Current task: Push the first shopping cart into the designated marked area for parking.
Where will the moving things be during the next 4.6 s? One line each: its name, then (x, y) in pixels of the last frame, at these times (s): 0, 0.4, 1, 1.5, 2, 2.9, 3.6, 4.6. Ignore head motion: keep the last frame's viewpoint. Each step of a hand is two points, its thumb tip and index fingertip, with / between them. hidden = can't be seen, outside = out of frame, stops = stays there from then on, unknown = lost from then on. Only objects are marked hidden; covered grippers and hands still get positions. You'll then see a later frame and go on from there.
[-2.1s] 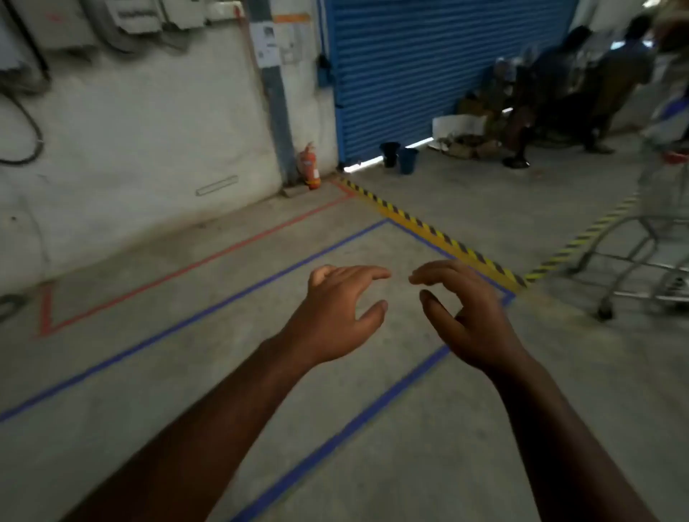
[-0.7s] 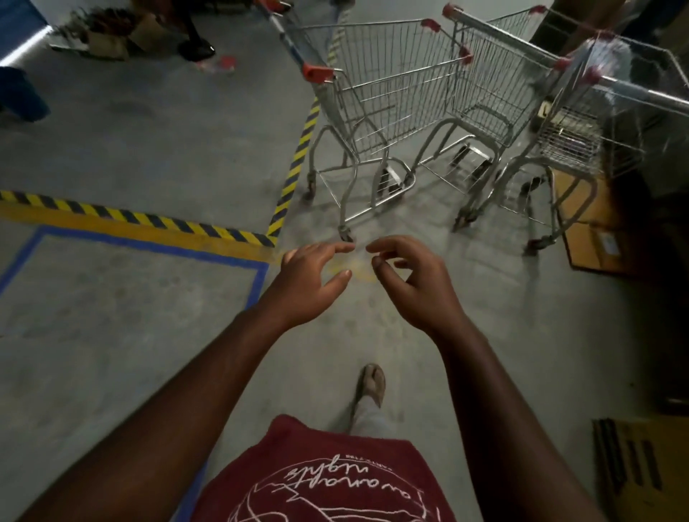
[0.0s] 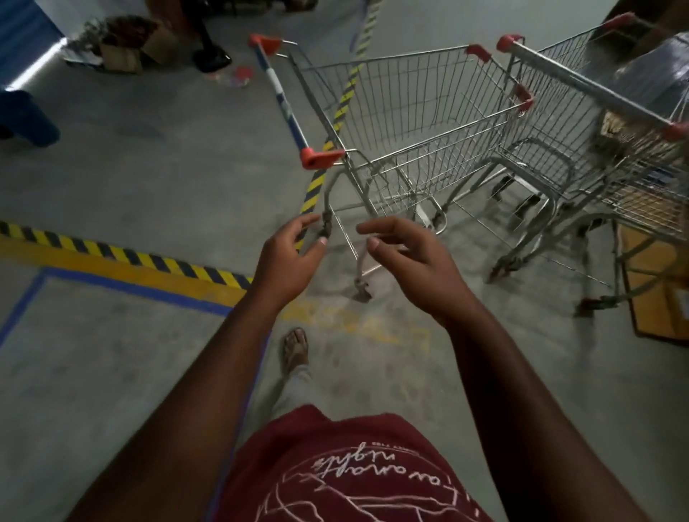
metal shopping cart with blue and white handle: (404, 140) (331, 57) (337, 69) (325, 152) (178, 286) outside outside outside
left hand: (322, 237)/(319, 216) (284, 116)/(290, 104) (298, 135)/(298, 141) (295, 241)/(295, 238) (204, 414)/(177, 387) outside outside outside
right hand: (372, 242)/(362, 234) (288, 133)/(297, 125) (306, 179)/(318, 181) (339, 268)/(356, 263) (273, 369)/(264, 310) outside/(16, 481) outside/(38, 387) (7, 409)/(20, 377)

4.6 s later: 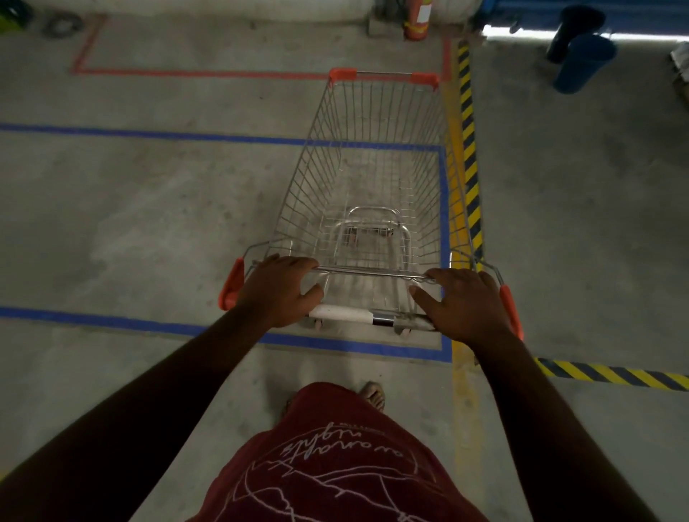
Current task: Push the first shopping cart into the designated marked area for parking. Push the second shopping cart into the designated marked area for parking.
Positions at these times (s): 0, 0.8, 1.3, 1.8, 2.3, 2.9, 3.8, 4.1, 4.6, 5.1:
metal shopping cart with blue and white handle: (371, 199) (413, 204) (430, 217) (430, 229) (415, 233) (393, 225) stops
left hand: (320, 287)/(314, 262) (364, 303)/(357, 276) (369, 322)/(363, 297) (368, 334)/(359, 307) (367, 335)/(358, 307) (483, 428)/(505, 413) outside outside outside outside
right hand: (414, 287)/(429, 270) (465, 306)/(476, 302) (482, 320)/(486, 314) (482, 332)/(488, 328) (484, 325)/(487, 321) (619, 497)/(606, 481) outside unknown

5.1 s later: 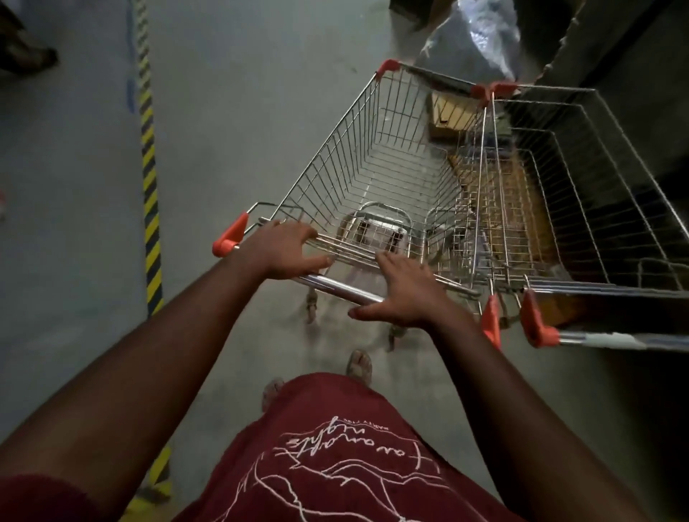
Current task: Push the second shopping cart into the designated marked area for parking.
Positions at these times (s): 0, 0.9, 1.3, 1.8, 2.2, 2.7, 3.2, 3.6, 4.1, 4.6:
metal shopping cart with plain chrome handle: (393, 188) (322, 293) (305, 402) outside outside outside outside outside outside outside
left hand: (331, 259)/(315, 235) (297, 469)/(276, 440) outside outside outside outside outside outside unknown
right hand: (348, 309)/(376, 247) outside/(353, 406) outside outside outside outside outside outside unknown

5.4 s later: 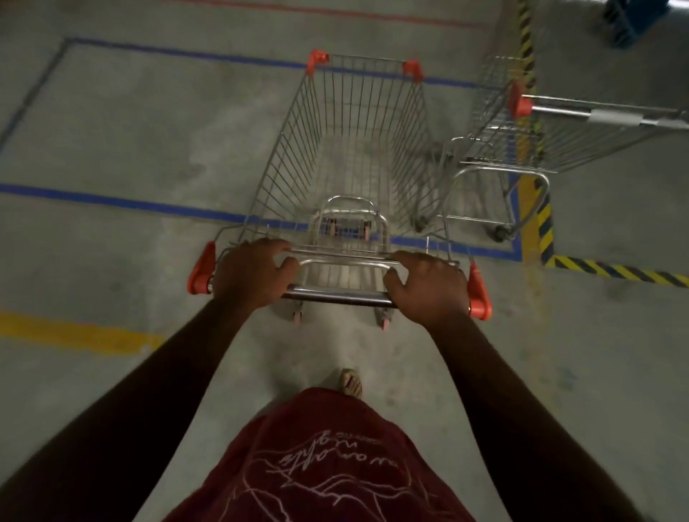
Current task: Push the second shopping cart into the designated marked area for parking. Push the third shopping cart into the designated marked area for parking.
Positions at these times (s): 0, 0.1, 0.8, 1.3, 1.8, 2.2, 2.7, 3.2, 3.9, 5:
metal shopping cart with plain chrome handle: (350, 183) (352, 166) (371, 99) (381, 80) (383, 86) (384, 86) (389, 89) (392, 92) (393, 87) (382, 146)
left hand: (295, 256)/(290, 242) (299, 223)/(294, 214) (328, 74)/(322, 81) (355, 39)/(344, 47) (364, 59)/(353, 58) (371, 57)/(358, 61) (383, 57)/(368, 62) (381, 59)/(369, 61) (378, 62)/(370, 55) outside
right hand: (388, 267)/(394, 253) (394, 233)/(398, 224) (402, 91)/(403, 93) (422, 60)/(421, 63) (435, 78)/(434, 78) (441, 79)/(438, 77) (449, 80)/(447, 79) (446, 78)/(446, 82) (448, 71)/(446, 77) outside

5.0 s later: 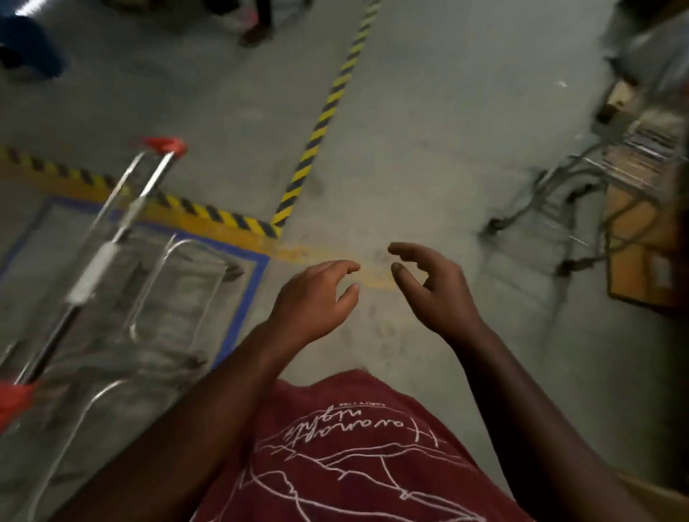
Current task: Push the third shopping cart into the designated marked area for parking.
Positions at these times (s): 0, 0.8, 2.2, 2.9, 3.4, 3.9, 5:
metal shopping cart missing one red corner cap: (635, 140) (635, 140) outside outside outside outside outside
left hand: (356, 284)/(358, 264) (636, 122)/(639, 119) outside outside/(652, 231) outside/(688, 408) outside outside
right hand: (396, 265)/(390, 247) (681, 129)/(677, 125) outside outside outside outside outside

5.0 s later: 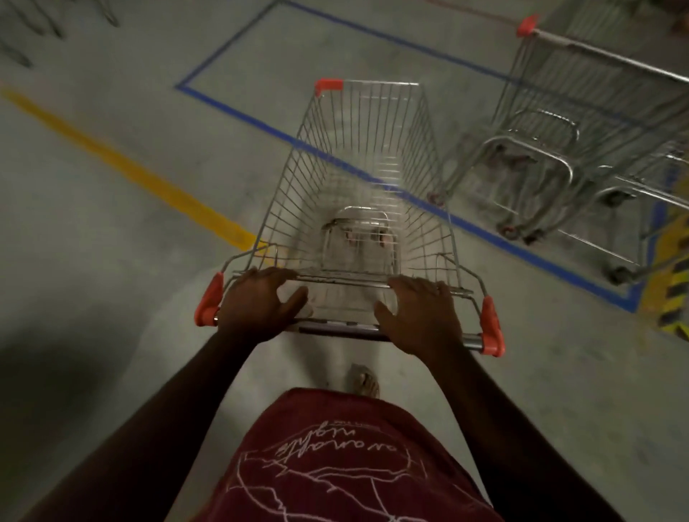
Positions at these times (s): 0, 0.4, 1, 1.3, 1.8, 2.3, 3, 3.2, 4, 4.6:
metal shopping cart missing one red corner cap: (357, 205) (318, 112) (308, 23) outside outside outside outside outside outside outside
left hand: (306, 287)/(296, 278) (270, 175)/(266, 176) (260, 66)/(263, 71) (294, 27)/(295, 32) outside outside outside outside outside outside
right hand: (375, 300)/(389, 277) (338, 189)/(355, 181) (332, 80)/(344, 95) (364, 39)/(370, 54) outside/(408, 4) outside outside outside outside outside

